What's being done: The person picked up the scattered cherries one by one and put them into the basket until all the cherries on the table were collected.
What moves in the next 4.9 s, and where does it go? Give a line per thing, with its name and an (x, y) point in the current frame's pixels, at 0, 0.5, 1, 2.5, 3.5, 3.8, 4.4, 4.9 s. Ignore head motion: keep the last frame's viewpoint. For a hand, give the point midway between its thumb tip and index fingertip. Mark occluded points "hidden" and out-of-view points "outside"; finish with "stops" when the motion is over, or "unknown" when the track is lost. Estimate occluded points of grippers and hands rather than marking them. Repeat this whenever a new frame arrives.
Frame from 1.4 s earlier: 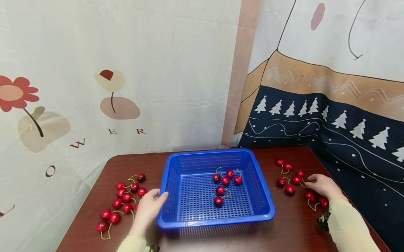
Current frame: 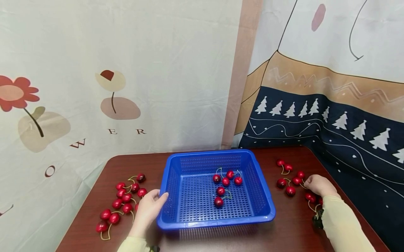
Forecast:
pair of red cherries: (299, 178) (298, 178) hidden (271, 157) (239, 191) (236, 196) (234, 206) (240, 211)

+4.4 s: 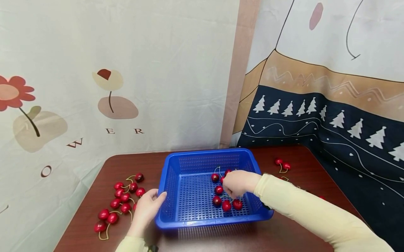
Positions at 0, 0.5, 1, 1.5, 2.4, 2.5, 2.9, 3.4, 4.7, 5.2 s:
pair of red cherries: (232, 205) (238, 210) stops
right hand: (228, 198) (233, 204) (234, 206) (230, 199) (253, 182) (257, 181) (276, 180) (292, 184) (305, 210) (304, 211)

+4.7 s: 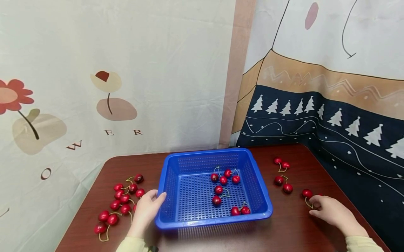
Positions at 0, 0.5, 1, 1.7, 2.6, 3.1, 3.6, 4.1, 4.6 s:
pair of red cherries: (312, 197) (312, 197) (310, 196) (309, 195) (307, 194) (302, 192) (286, 180) (269, 161) (254, 153)
right hand: (304, 208) (304, 209) (303, 209) (305, 208) (307, 197) (302, 191) (289, 178) (271, 159) (256, 151)

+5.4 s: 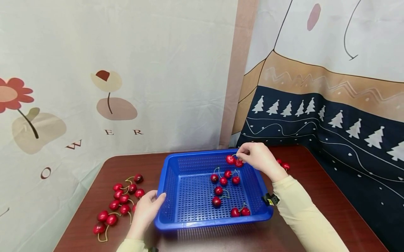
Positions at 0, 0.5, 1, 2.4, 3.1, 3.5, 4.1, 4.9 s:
pair of red cherries: (235, 161) (231, 173) (230, 182) (235, 186) stops
right hand: (233, 156) (227, 167) (225, 176) (224, 177) (229, 163) (237, 160) (253, 159) (275, 169)

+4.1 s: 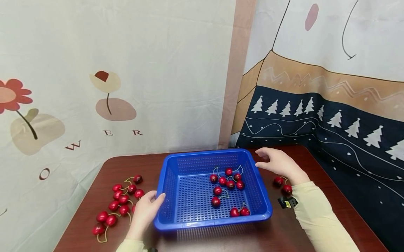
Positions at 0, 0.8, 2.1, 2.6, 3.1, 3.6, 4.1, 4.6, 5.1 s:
pair of red cherries: (283, 185) (283, 185) (283, 185) (283, 185) (283, 185) (282, 186) (284, 187) (287, 180) (281, 164)
right hand: (252, 159) (275, 168) (282, 177) (280, 178) (281, 179) (284, 180) (286, 178) (285, 171) (278, 154)

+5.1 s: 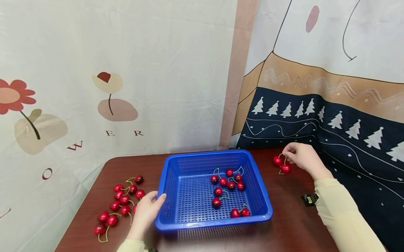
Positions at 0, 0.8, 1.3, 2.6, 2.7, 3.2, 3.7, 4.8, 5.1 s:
pair of red cherries: (282, 165) (253, 155) (240, 161) (236, 193) (237, 195) stops
right hand: (279, 155) (250, 144) (235, 150) (225, 182) (225, 184) (226, 188) (224, 184) (233, 160) (242, 157)

